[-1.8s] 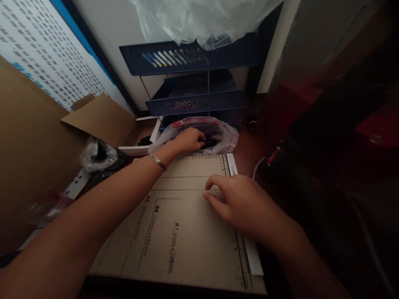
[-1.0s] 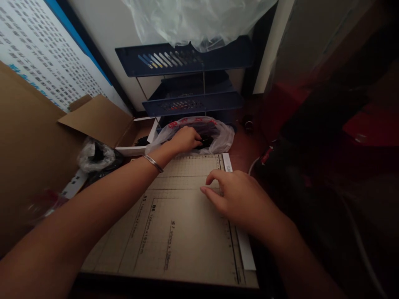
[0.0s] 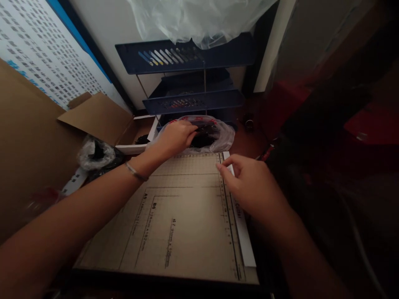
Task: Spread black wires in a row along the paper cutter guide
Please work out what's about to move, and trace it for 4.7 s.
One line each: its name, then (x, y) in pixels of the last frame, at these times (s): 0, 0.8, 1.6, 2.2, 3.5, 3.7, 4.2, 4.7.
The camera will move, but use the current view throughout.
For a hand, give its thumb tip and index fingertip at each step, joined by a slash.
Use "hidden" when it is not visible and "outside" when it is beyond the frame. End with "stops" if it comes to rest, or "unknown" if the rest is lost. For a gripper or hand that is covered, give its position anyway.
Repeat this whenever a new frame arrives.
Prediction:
bunch of black wires: (202, 131) (205, 180) (209, 180) stops
left hand: (196, 133)/(195, 135) (207, 192)/(205, 176) (209, 177)/(207, 179) (210, 176)/(210, 176) (206, 176)/(211, 174) (209, 180)/(212, 175) (215, 178)/(213, 174) (212, 176)/(211, 173)
right hand: (218, 168)/(219, 172) (223, 172)/(220, 159) (223, 180)/(222, 183) (221, 175)/(225, 177) (221, 173)/(220, 171) (221, 172)/(222, 163) (221, 175)/(220, 159) (217, 177)/(218, 161)

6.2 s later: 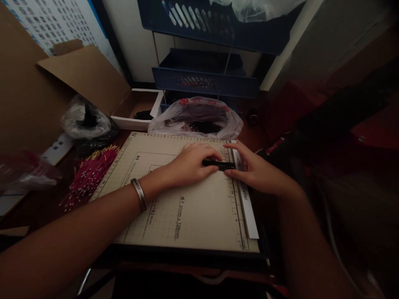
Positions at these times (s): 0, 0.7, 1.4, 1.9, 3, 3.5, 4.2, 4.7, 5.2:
right hand: (224, 171)/(221, 147) (228, 161)/(225, 152) (227, 160)/(226, 154) (226, 161)/(226, 152) (227, 157)/(225, 147) (227, 157)/(225, 146) (228, 159)/(225, 143) (227, 168)/(225, 138) (227, 169)/(224, 139)

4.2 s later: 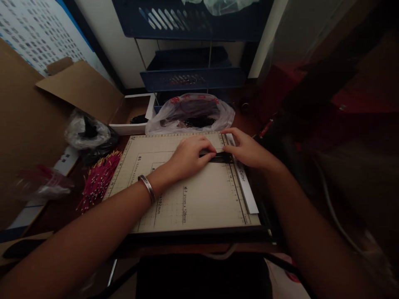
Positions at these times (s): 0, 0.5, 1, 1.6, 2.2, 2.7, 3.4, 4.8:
left hand: (212, 153)/(214, 155) (214, 153)/(214, 154) (213, 153)/(213, 154) (214, 154)/(213, 154) (215, 154)/(214, 152) (216, 157)/(214, 141) (216, 156)/(214, 140) (214, 162)/(216, 142)
right hand: (224, 147)/(220, 133) (223, 155)/(218, 128) (223, 157)/(217, 129) (225, 158)/(219, 127) (227, 156)/(219, 127) (222, 155)/(217, 129) (227, 155)/(217, 129) (229, 163)/(218, 128)

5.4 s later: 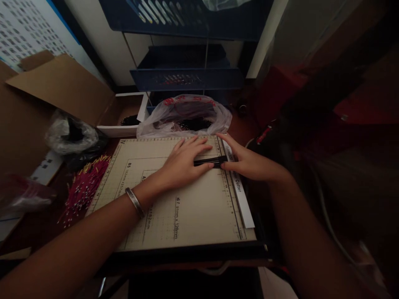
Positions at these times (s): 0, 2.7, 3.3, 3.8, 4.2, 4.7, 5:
left hand: (212, 165)/(212, 148) (208, 157)/(212, 151) (207, 157)/(211, 151) (208, 157)/(212, 150) (212, 160)/(213, 151) (217, 174)/(218, 149) (219, 177)/(219, 151)

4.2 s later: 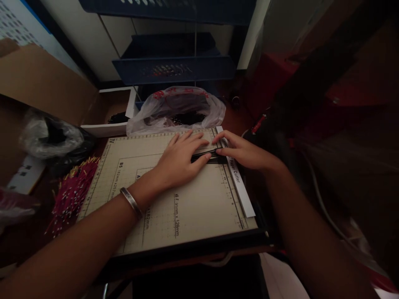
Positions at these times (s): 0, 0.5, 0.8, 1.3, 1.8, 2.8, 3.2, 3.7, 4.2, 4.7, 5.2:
single black wire: hidden hidden hidden hidden hidden (209, 150) (206, 149) (202, 142) stops
left hand: (208, 154)/(208, 144) (214, 167)/(213, 142) (216, 170)/(214, 144) (224, 175)/(218, 143) (229, 187)/(220, 150) (212, 145)/(214, 145) (211, 150)/(212, 150) (206, 141)/(205, 143) (206, 141)/(202, 143) (205, 139)/(202, 142) (203, 139)/(201, 142)
right hand: (217, 151)/(213, 145) (216, 145)/(218, 148) (216, 146)/(218, 149) (224, 135)/(223, 126) (222, 135)/(219, 127) (214, 136)/(213, 122) (216, 135)/(214, 124) (219, 133)/(217, 121) (217, 137)/(211, 123) stops

